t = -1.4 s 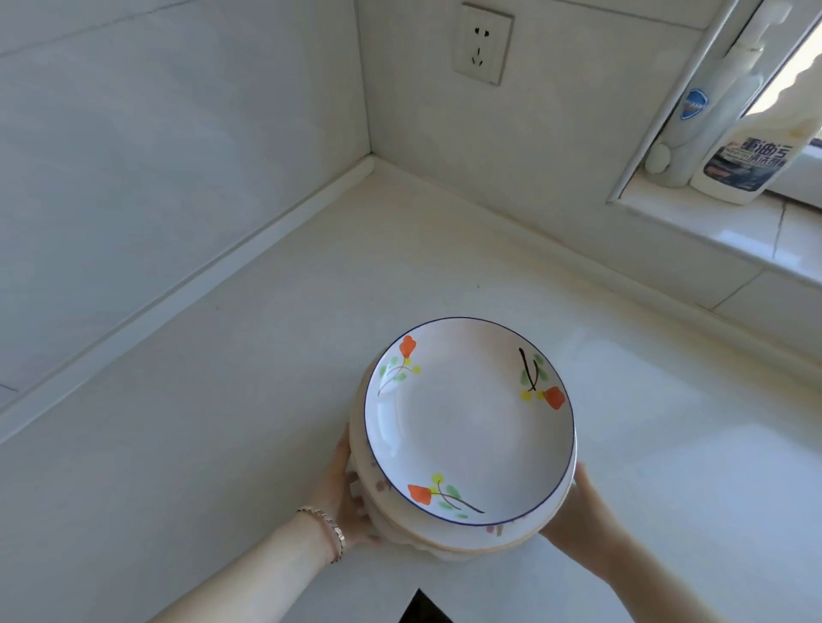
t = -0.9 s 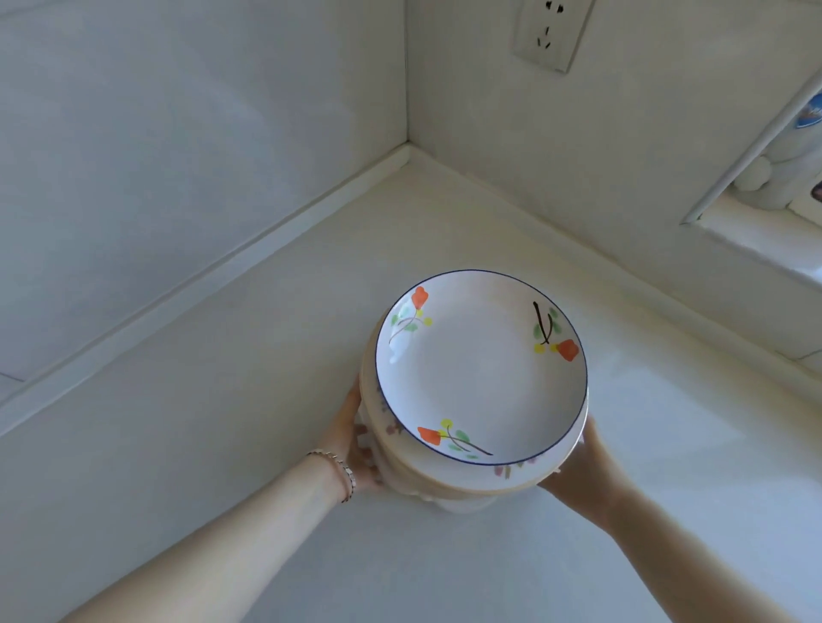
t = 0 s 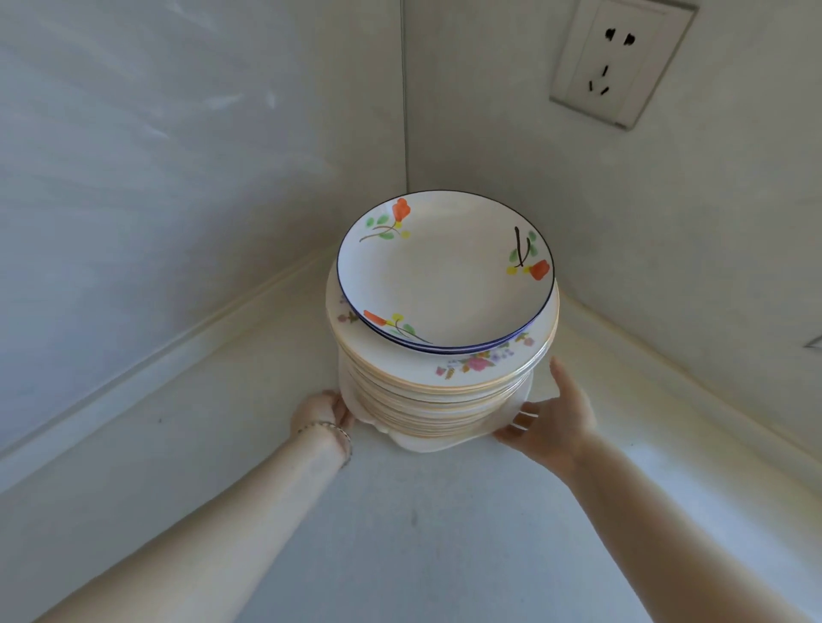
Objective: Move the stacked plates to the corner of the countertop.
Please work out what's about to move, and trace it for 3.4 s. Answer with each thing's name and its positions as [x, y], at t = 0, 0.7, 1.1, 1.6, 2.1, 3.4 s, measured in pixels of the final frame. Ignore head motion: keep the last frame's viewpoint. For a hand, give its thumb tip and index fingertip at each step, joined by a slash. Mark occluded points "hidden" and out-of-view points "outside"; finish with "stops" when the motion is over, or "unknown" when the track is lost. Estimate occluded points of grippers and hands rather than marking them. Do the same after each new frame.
stack of floral plates: [442, 321] [429, 307] [415, 275] [409, 261] [412, 260] [409, 254]
left hand: [340, 391]/[348, 384] [390, 417]/[375, 394] [384, 377]/[368, 353] [384, 364]/[373, 341] [378, 358]/[369, 340] [324, 162]/[331, 193]
right hand: [537, 357]/[502, 397] [507, 370]/[499, 362] [492, 328]/[485, 322] [485, 310]/[484, 310] [475, 330]/[474, 321] [496, 169]/[495, 188]

